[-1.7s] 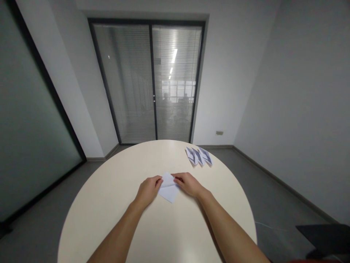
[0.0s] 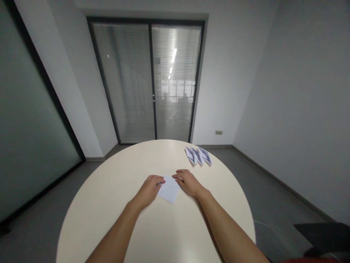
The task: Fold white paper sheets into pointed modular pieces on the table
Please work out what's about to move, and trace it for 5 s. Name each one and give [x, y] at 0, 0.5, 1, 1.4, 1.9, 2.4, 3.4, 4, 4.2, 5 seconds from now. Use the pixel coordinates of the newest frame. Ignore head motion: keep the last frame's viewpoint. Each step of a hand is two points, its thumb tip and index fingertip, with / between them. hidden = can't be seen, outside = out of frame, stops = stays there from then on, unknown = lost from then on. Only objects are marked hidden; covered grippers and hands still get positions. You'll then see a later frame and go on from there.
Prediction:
white folded paper boat: [169, 188] [168, 189] [168, 189] [168, 188] [168, 189] [167, 184] [168, 174] [168, 179] [166, 179] [169, 182]
left hand: [160, 184]/[165, 182] [156, 187]/[157, 179] [158, 186]/[158, 176] [162, 186]/[164, 179] [161, 186]/[164, 177] [161, 182]/[163, 168] [164, 179]/[168, 175] [168, 192]/[169, 179] [163, 188]/[169, 180] [162, 186]/[169, 184]

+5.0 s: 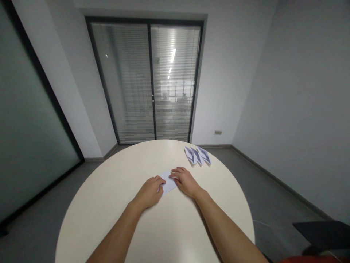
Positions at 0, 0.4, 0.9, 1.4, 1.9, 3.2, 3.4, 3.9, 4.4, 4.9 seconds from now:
right hand: [175, 180]/[168, 177] [170, 188]/[166, 184] [170, 185]/[167, 185] [170, 182]/[168, 183] [172, 176]/[170, 176] [169, 183]/[167, 178] [171, 182]/[167, 179] [177, 179]/[172, 179] [172, 186]/[170, 180] [170, 188]/[167, 183]

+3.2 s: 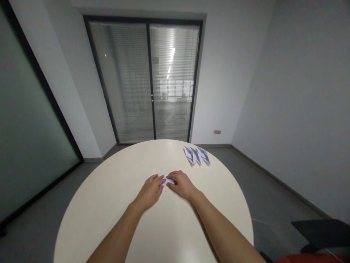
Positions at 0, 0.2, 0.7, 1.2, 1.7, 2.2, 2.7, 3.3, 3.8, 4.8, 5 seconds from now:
left hand: [162, 185]/[168, 180] [162, 186]/[167, 181] [161, 189]/[165, 182] [162, 189]/[165, 180] [164, 190]/[165, 181] [164, 190]/[166, 180] [163, 187]/[165, 184] [162, 181]/[163, 174] [161, 181]/[162, 170] [163, 186]/[164, 183] [162, 186]/[163, 179]
right hand: [168, 184]/[166, 178] [170, 182]/[166, 180] [176, 180]/[171, 179] [171, 187]/[169, 181] [169, 189]/[166, 184] [168, 187]/[165, 183] [168, 186]/[167, 183] [168, 181]/[166, 180] [172, 177]/[167, 173] [169, 186]/[168, 176] [168, 186]/[168, 177]

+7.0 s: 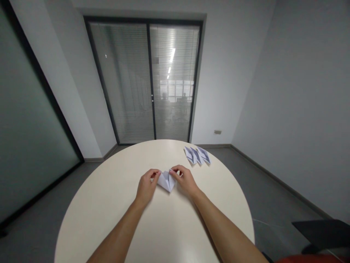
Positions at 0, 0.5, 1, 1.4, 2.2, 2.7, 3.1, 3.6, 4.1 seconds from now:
white folded paper boat: [166, 181] [163, 177] [162, 173] [164, 173] [165, 176] [165, 178] stops
left hand: [160, 173]/[161, 173] [151, 170]/[152, 171] [145, 169]/[144, 170] [149, 170]/[149, 171] [158, 177]/[161, 169] [162, 179]/[164, 180] [162, 179]/[162, 180] [160, 181]/[163, 175] [165, 186]/[165, 176]
right hand: [170, 171]/[170, 172] [176, 168]/[174, 166] [180, 169]/[176, 166] [173, 179]/[172, 165] [171, 180]/[168, 171] [169, 179]/[167, 178] [170, 179]/[168, 177] [173, 177]/[168, 173] [174, 178]/[167, 173]

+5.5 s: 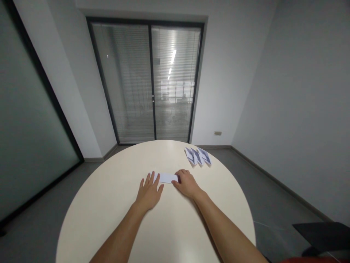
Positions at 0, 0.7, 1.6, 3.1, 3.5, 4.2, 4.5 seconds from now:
white folded paper boat: [167, 178] [173, 160] [183, 153] [184, 156] [184, 156] [184, 156] [180, 154]
right hand: [174, 181]/[175, 177] [185, 166]/[179, 162] [184, 163]/[182, 162] [170, 187]/[172, 174] [168, 186]/[171, 174] [177, 167]/[180, 160] [181, 165]/[184, 164]

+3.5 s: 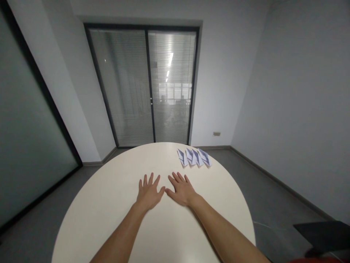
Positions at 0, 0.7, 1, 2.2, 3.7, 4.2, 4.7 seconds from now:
white folded paper boat: [182, 158] [182, 158] [178, 156] [162, 176] [166, 181] stops
right hand: [166, 189]/[169, 176] [174, 169]/[178, 162] [179, 167]/[181, 166] [179, 169]/[180, 170] [180, 173]/[178, 170] [183, 167]/[184, 164] [185, 164]/[188, 165]

